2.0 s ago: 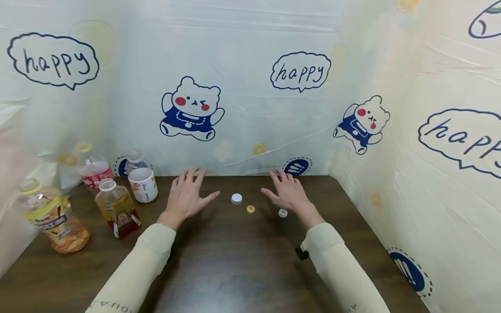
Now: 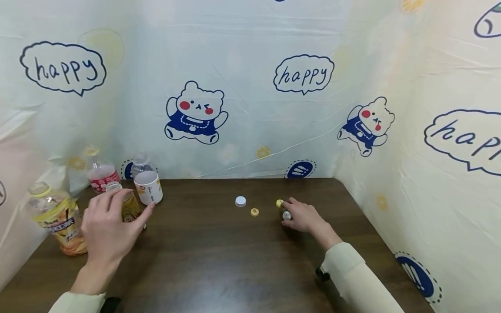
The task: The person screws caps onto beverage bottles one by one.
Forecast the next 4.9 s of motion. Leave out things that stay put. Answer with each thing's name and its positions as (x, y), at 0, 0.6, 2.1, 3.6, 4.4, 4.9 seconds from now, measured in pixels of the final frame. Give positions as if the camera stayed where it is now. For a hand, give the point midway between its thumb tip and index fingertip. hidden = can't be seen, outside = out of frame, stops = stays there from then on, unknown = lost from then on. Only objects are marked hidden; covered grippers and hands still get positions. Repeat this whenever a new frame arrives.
amber and red labeled tea bottle: (128, 208) (128, 208) (125, 210) (174, 204) (198, 199) (210, 202)
small white bottle cap: (287, 216) (287, 216) (286, 211) (279, 198) (271, 191) (267, 190)
left hand: (132, 200) (104, 200) (114, 200) (168, 194) (193, 192) (206, 195)
right hand: (274, 215) (275, 216) (277, 213) (268, 199) (262, 192) (257, 192)

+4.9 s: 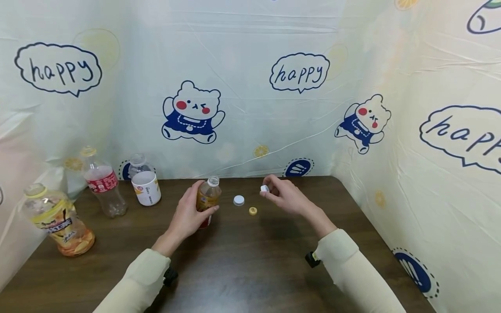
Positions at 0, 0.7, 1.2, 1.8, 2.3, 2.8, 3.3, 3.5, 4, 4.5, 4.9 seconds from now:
amber and red labeled tea bottle: (207, 201) (223, 200) (229, 200) stops
small white bottle cap: (265, 189) (255, 185) (249, 182) (245, 186) stops
left hand: (203, 194) (219, 195) (224, 197) (230, 200) stops
right hand: (254, 191) (244, 187) (239, 186) (234, 187) stops

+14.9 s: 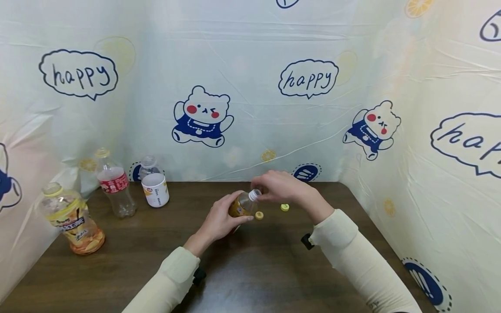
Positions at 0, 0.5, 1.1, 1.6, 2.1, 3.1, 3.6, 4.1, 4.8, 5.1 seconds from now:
amber and red labeled tea bottle: (242, 206) (242, 206) (241, 206) (238, 205) (225, 193) (212, 177) stops
small white bottle cap: (254, 194) (254, 195) (254, 194) (250, 194) (228, 173) (209, 157) stops
left hand: (242, 205) (242, 206) (242, 206) (239, 203) (221, 184) (204, 167) (202, 167) (167, 155) (145, 167) (149, 169)
right hand: (245, 199) (246, 196) (245, 199) (245, 195) (253, 197) (258, 214) (253, 216) (248, 210) (243, 206) (240, 204)

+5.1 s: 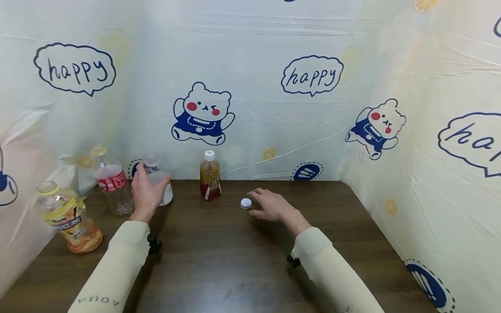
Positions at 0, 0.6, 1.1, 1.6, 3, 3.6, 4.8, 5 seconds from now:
clear bottle with white label: (158, 181) (182, 190) (202, 200) (213, 204) (224, 211) stops
left hand: (148, 167) (178, 175) (201, 188) (211, 196) (226, 204) stops

